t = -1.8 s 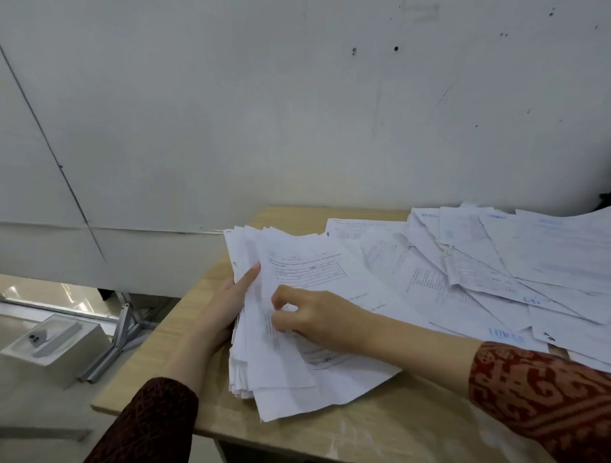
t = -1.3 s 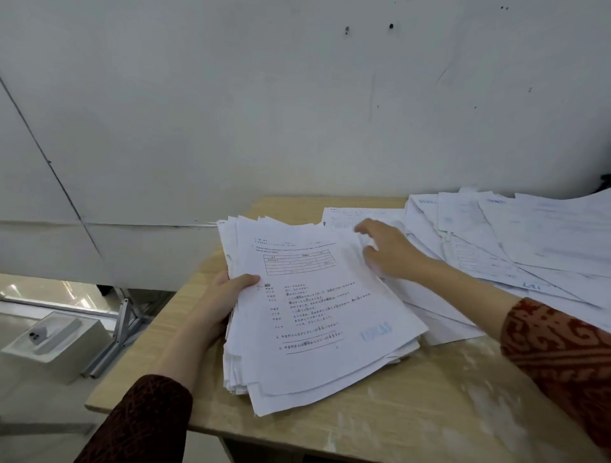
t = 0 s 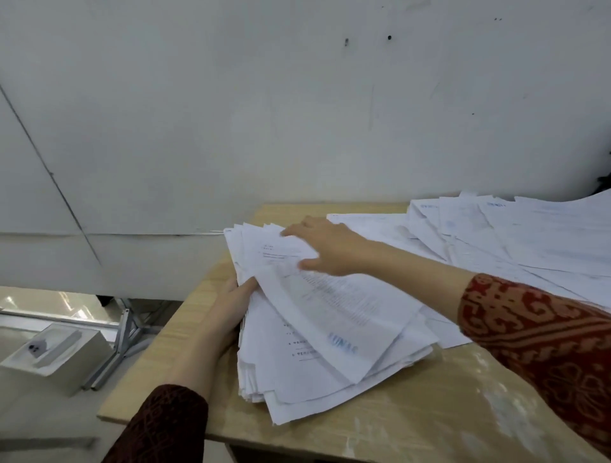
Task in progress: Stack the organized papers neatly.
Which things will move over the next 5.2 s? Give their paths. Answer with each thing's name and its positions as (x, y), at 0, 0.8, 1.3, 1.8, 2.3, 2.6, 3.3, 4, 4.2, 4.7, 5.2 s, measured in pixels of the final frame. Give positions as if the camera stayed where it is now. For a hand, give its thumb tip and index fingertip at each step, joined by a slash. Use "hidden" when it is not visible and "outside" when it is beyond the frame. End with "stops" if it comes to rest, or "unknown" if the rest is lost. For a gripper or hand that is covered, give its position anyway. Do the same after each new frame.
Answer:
thick stack of papers: (315, 334) (291, 328) (320, 327) (315, 322) (316, 322) (311, 337) (318, 328) (281, 309) (289, 310) (316, 318) (314, 326)
worksheet with table and dialogue: (296, 344) (282, 281) hidden hidden hidden hidden hidden hidden hidden hidden hidden
stamped sheet with dense paragraphs: (339, 301) (365, 314) (330, 312) (328, 309) (331, 309) (322, 359) (346, 363) hidden hidden hidden hidden
handwritten answer sheet: hidden hidden hidden (414, 261) (433, 255) (318, 269) (310, 281) (269, 261) (282, 268) (312, 284) hidden
mostly blank sheet with short notes: (372, 226) (372, 226) (372, 226) (372, 226) (372, 226) (372, 226) (372, 226) (372, 226) (367, 230) (358, 214) (317, 288)
left hand: (269, 267)/(270, 264) (268, 270)/(273, 269) (272, 283)/(269, 270) (265, 280)/(264, 269) (266, 280)/(265, 265) (261, 284)/(270, 272) (268, 280)/(268, 264) (220, 269)/(231, 266) (231, 269)/(236, 266) (264, 271)/(264, 263) (266, 278)/(265, 263)
right hand: (298, 261)/(284, 231) (383, 231)/(372, 235) (314, 206)/(296, 204) (385, 283)/(382, 261) (417, 221)/(415, 218) (364, 303)/(362, 313) (366, 262)/(354, 243) (335, 272)/(335, 251) (340, 249)/(341, 262) (356, 230)/(368, 247) (342, 306)/(331, 265)

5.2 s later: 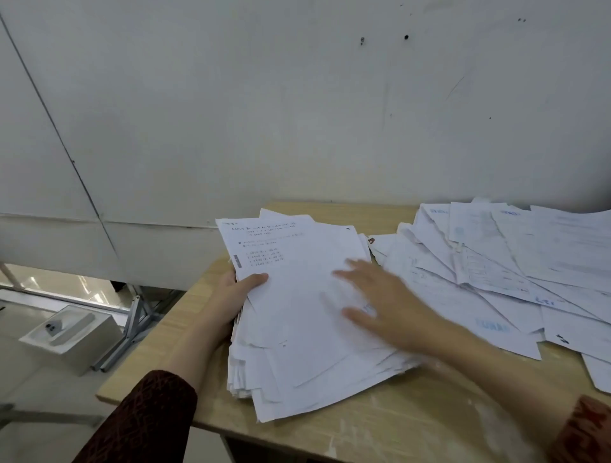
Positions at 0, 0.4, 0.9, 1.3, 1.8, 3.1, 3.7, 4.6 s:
thick stack of papers: (310, 325) (330, 326) (346, 320) (346, 322) (350, 324) (361, 327) (365, 320) (358, 319)
mostly blank sheet with short notes: (305, 286) (328, 287) hidden hidden hidden hidden hidden hidden
creased handwritten worksheet: (430, 282) (415, 269) (333, 268) (340, 284) (346, 285) (331, 314) (333, 342) hidden
math worksheet marked 127: (496, 279) (496, 279) (496, 279) (496, 279) (503, 275) (379, 260) (376, 273) (378, 321)
left hand: (266, 274)/(266, 259) (280, 275)/(282, 261) (288, 254)/(296, 253) (299, 269)/(303, 260) (304, 268)/(308, 262) (320, 270)/(316, 253) (315, 267)/(314, 253) (316, 253)/(320, 251)
right hand: (338, 307)/(331, 265) (411, 266)/(427, 281) (345, 334)/(326, 339) (335, 343)/(327, 338) (464, 274)/(469, 269) (459, 266)/(453, 261) (454, 289)/(452, 292) (326, 226)/(322, 227)

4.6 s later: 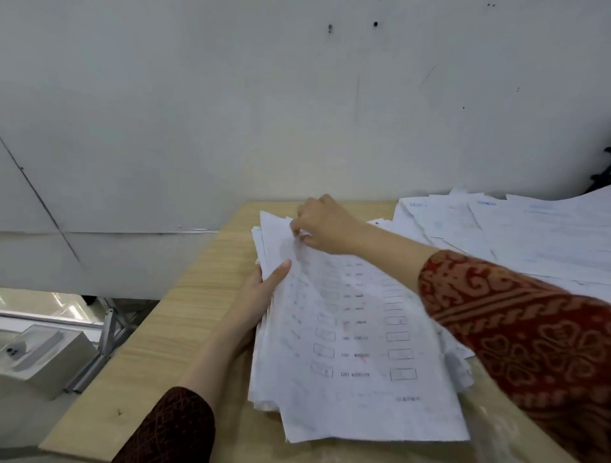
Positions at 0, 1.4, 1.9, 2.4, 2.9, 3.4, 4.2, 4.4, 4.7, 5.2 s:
thick stack of papers: (339, 329) (327, 232) (330, 233) (325, 241) (321, 245) (325, 249) (320, 242) (319, 242) (317, 239) (323, 223)
math worksheet marked 127: (358, 334) (328, 264) (343, 265) (345, 266) (347, 266) (355, 278) (337, 263) (336, 260) (334, 259) (336, 239)
left hand: (291, 262)/(295, 259) (248, 144)/(226, 131) (246, 112)/(226, 103) (280, 186)/(261, 174) (251, 179)/(238, 173) (261, 167)/(242, 167) (249, 163)/(242, 163) (241, 163)/(233, 159) (265, 208)/(233, 197) (287, 243)/(273, 225)
right hand: (301, 230)/(297, 231) (426, 151)/(427, 141) (398, 128)/(422, 110) (362, 193)/(390, 165) (383, 134)/outside (217, 172)/(200, 40) (476, 110)/(404, 130) (443, 128)/(370, 142) (369, 248)/(371, 211) (376, 251)/(388, 231)

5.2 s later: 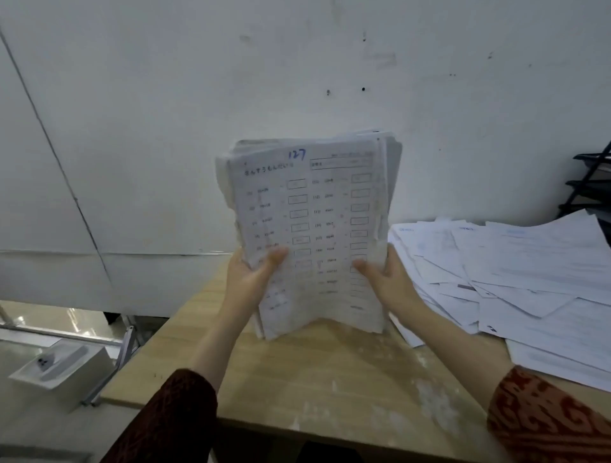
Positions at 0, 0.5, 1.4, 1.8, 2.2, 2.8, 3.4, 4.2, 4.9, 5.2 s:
thick stack of papers: (312, 234) (355, 257) (388, 298) (388, 303) (389, 303) (365, 272) (370, 295) (390, 295) stops
math worksheet marked 127: (312, 237) (356, 254) (385, 288) (384, 306) (353, 257) (362, 257) (346, 271) hidden hidden hidden
questionnaire sheet stamped LUNAS: (535, 258) (535, 258) (504, 246) (404, 250) (409, 285) (421, 317) (433, 296) (410, 269) (407, 270) (405, 270)
faint worksheet stamped LUNAS: hidden hidden hidden (513, 244) (513, 244) (513, 244) (513, 244) (513, 244) (437, 230) (440, 219)
left hand: (285, 246)/(275, 234) (331, 258)/(324, 254) (354, 282)/(358, 286) (347, 280)/(351, 288) (342, 278)/(351, 282) (360, 290)/(362, 287) (358, 282)/(357, 285) (353, 287)/(358, 287) stops
right hand: (353, 256)/(363, 242) (408, 258)/(405, 259) (461, 259)/(455, 257) (438, 287)/(433, 286) (492, 264)/(500, 269) (479, 243)/(459, 262) (466, 294)/(456, 283) (471, 276)/(483, 270) (497, 257)/(490, 261) (521, 252)/(523, 243)

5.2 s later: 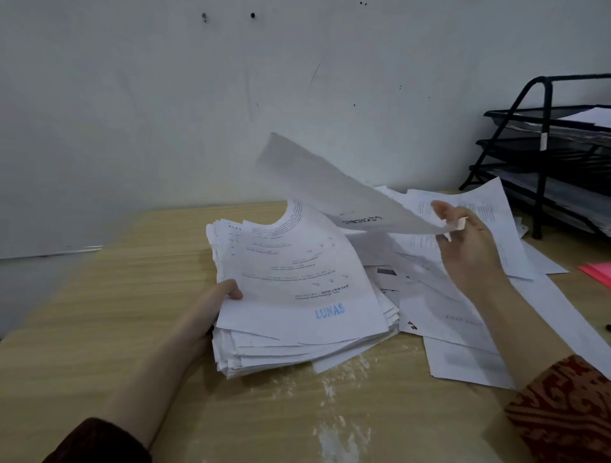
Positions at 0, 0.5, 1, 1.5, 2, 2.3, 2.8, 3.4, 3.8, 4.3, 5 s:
thick stack of papers: (296, 291) (298, 305) (296, 299) (296, 299) (297, 295) (297, 292) (298, 290) (303, 293) (299, 291) (300, 291) (298, 297)
questionnaire sheet stamped LUNAS: (298, 279) (304, 310) (271, 240) (257, 236) hidden hidden hidden hidden hidden hidden hidden
faint worksheet stamped LUNAS: (348, 196) (330, 245) (330, 266) (323, 265) (296, 272) (295, 272) (292, 277) hidden hidden hidden hidden
sheet with two printed text blocks: (468, 224) (468, 224) (468, 224) (468, 224) (468, 224) (468, 224) (347, 204) (296, 273) (302, 277) (301, 277) (279, 327)
handwritten sheet with circled mark: hidden hidden hidden hidden hidden hidden (451, 239) (451, 239) (451, 239) (445, 238) (312, 242)
left hand: (243, 295)/(255, 294) (242, 296)/(252, 297) (247, 293)/(242, 298) (236, 283)/(253, 286) (248, 281)/(255, 284) (245, 292)/(228, 257) (241, 284)/(230, 250) (249, 285)/(237, 256) (247, 288)/(233, 255) (235, 291)/(230, 259) (234, 290)/(225, 256)
right hand: (438, 227)/(441, 220) (403, 264)/(406, 250) (401, 246)/(391, 244) (365, 223)/(365, 218) (302, 208)/(294, 198) (350, 238)/(370, 206) (362, 244)/(349, 232) (370, 256)/(377, 243) (386, 265)/(390, 247) (406, 260)/(410, 255) (324, 298)/(310, 299)

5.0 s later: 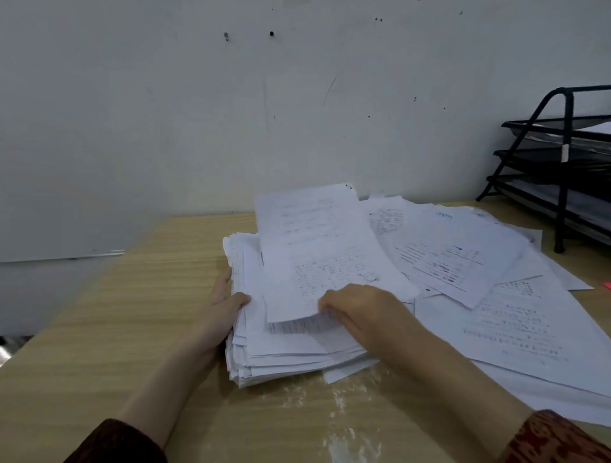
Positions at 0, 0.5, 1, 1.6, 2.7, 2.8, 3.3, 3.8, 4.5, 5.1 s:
thick stack of papers: (310, 305) (310, 298) (307, 301) (308, 303) (300, 261) (294, 236) (214, 253) (213, 265) (210, 247) (265, 275)
handwritten sheet with circled mark: (325, 253) (308, 284) (311, 287) (289, 289) hidden hidden hidden hidden hidden hidden
stamped worksheet with scribbled answers: (453, 253) (453, 253) (448, 241) (382, 296) (305, 264) (295, 248) (191, 282) (181, 288) (183, 270) (264, 283)
left hand: (248, 297)/(240, 263) (258, 297)/(236, 266) (257, 296)/(239, 261) (259, 296)/(238, 261) (250, 278)/(239, 237) (232, 273)/(223, 231) (109, 174)/(85, 145) (149, 248)/(111, 226) (163, 284)/(154, 279) (230, 283)/(222, 265)
right hand: (336, 308)/(322, 309) (310, 326)/(301, 324) (428, 264)/(426, 269) (349, 206)/(329, 224) (345, 237)/(353, 248) (344, 225)/(339, 225) (280, 169)/(296, 142) (291, 182)/(294, 168) (292, 258)/(292, 244) (328, 280)/(329, 269)

